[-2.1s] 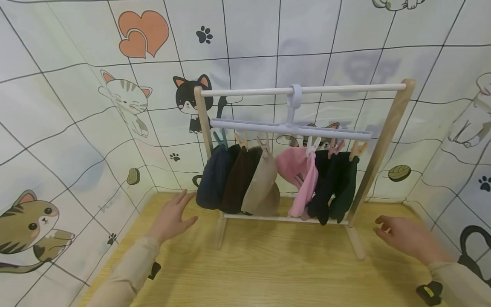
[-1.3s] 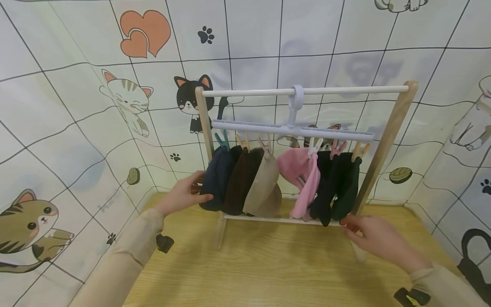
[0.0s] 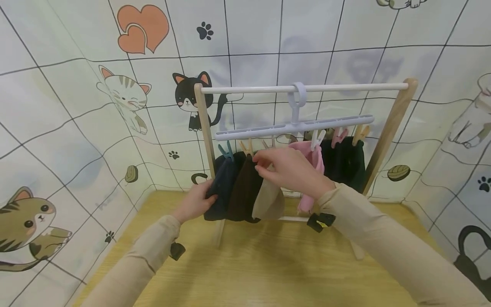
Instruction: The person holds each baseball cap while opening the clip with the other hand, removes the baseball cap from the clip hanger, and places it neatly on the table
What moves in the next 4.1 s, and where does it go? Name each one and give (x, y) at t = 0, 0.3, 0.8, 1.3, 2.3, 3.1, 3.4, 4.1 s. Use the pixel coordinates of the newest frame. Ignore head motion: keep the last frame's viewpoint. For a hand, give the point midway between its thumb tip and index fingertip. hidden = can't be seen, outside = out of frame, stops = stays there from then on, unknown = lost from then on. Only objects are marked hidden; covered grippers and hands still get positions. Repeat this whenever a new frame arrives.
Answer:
navy baseball cap: (221, 188) (226, 190) (227, 196) (231, 205) (229, 206) (226, 236) (225, 234) (223, 233)
left hand: (222, 192) (226, 195) (229, 199) (229, 206) (223, 207) (222, 214) (221, 215) (218, 215)
right hand: (258, 166) (242, 157) (234, 156) (227, 156) (235, 156) (232, 152) (232, 145) (251, 121)

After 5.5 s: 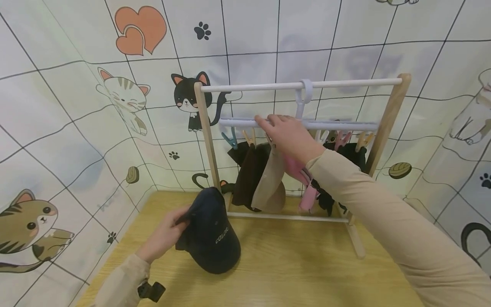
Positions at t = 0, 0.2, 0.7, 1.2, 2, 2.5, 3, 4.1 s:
navy baseball cap: (210, 230) (211, 232) (212, 243) (219, 254) (222, 256) stops
left hand: (200, 216) (201, 220) (197, 233) (196, 243) (191, 219) (219, 204) (242, 188) (255, 171)
right hand: (268, 127) (268, 128) (268, 128) (269, 128) (268, 132) (268, 133) (267, 139) (263, 135)

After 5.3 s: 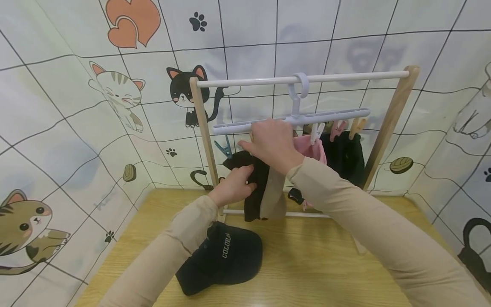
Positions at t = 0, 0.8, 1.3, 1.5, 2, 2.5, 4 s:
dark brown baseball cap: (252, 182) (247, 185) (247, 187) (248, 187) (253, 193) (257, 223) (230, 253)
left hand: (260, 180) (255, 179) (256, 181) (256, 183) (258, 188) (255, 206) (207, 236)

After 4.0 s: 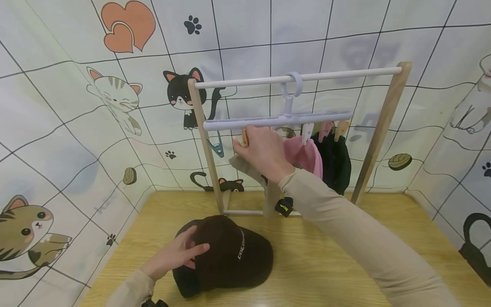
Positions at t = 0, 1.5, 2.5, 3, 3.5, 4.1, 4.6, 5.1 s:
beige baseball cap: (257, 175) (257, 175) (257, 175) (257, 175) (261, 177) (255, 175) (251, 175) (248, 182)
left hand: (206, 236) (195, 230) (235, 204) (255, 179) (273, 163) (262, 170) (264, 170) (265, 175)
right hand: (244, 144) (261, 116) (265, 119) (267, 119) (268, 122) (264, 124) (269, 139) (263, 141)

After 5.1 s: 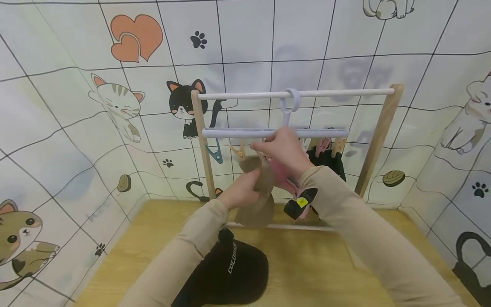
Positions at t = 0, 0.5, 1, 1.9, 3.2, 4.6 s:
beige baseball cap: (257, 191) (257, 196) (247, 197) (260, 220) (245, 249) (242, 268)
left hand: (264, 185) (264, 184) (252, 190) (257, 202) (238, 221) (224, 248)
right hand: (264, 151) (260, 152) (253, 145) (257, 143) (258, 150) (260, 149)

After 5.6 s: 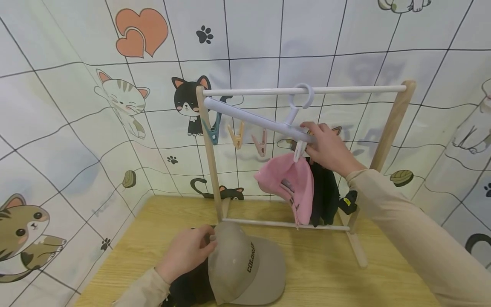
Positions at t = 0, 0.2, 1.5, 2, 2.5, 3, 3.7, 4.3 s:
pink baseball cap: (291, 182) (291, 182) (291, 182) (291, 182) (291, 182) (291, 182) (304, 177) (302, 185)
left hand: (218, 241) (219, 240) (222, 242) (230, 241) (249, 229) (273, 209) (315, 185) (303, 176)
right hand: (309, 135) (307, 136) (297, 134) (304, 134) stops

